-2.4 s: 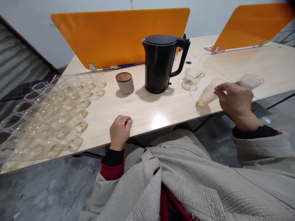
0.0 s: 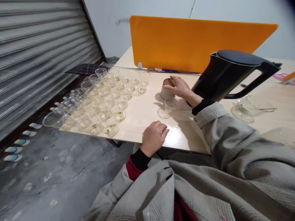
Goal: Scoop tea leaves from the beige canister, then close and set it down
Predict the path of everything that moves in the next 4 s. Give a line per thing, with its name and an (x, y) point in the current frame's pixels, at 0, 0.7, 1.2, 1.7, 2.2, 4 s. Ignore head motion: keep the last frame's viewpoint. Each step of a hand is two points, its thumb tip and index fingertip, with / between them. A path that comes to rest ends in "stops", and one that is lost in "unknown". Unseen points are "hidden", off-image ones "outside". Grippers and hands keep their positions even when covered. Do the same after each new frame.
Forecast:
beige canister: (168, 91) (181, 76) (176, 126) (171, 125) (171, 126) (173, 126)
round wooden lid: (170, 83) (189, 66) (183, 121) (176, 122) (190, 116) (206, 131)
long-handled gold spoon: (260, 109) (260, 109) (260, 109) (260, 109) (260, 109) (289, 100)
left hand: (168, 129)/(167, 131) (166, 129)/(167, 130) (172, 135)/(168, 119) (180, 138)/(170, 112) (181, 137)/(171, 115) (181, 137)/(169, 115)
right hand: (163, 86)/(168, 77) (176, 76)/(188, 54) (173, 129)/(175, 109) (167, 131)/(170, 111) (182, 118)/(183, 102) outside

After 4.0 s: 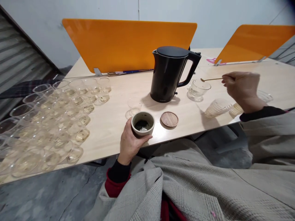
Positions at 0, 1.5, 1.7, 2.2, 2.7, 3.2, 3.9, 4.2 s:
long-handled gold spoon: (214, 79) (153, 113) (153, 108) (144, 100) (143, 99) (200, 82) (198, 89) (199, 90)
right hand: (224, 77)/(221, 79) (167, 109)/(162, 110) (168, 103)/(165, 103) (153, 98)/(149, 100) (153, 98)/(148, 100) (216, 84)/(210, 80) (201, 87)/(202, 86) (178, 107)/(179, 96)

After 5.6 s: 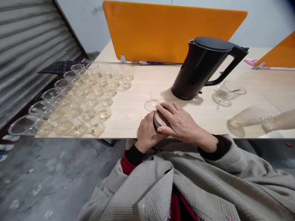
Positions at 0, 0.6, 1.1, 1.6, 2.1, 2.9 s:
clear plastic cup: (153, 100) (153, 100) (153, 100) (153, 100) (153, 100) (156, 106)
beige canister: (159, 123) (178, 101) (157, 77) (153, 82) stops
round wooden lid: (161, 120) (190, 94) (159, 67) (155, 74) stops
left hand: (171, 131)/(157, 111) (169, 132)/(158, 112) (163, 124)/(159, 115) (163, 123)/(160, 117) (154, 115)/(150, 105) (155, 117)/(151, 104)
right hand: (155, 132)/(153, 107) (174, 106)/(179, 78) (150, 75)/(156, 65) (148, 79)/(150, 68) (178, 86)/(177, 78) (164, 110)/(159, 104)

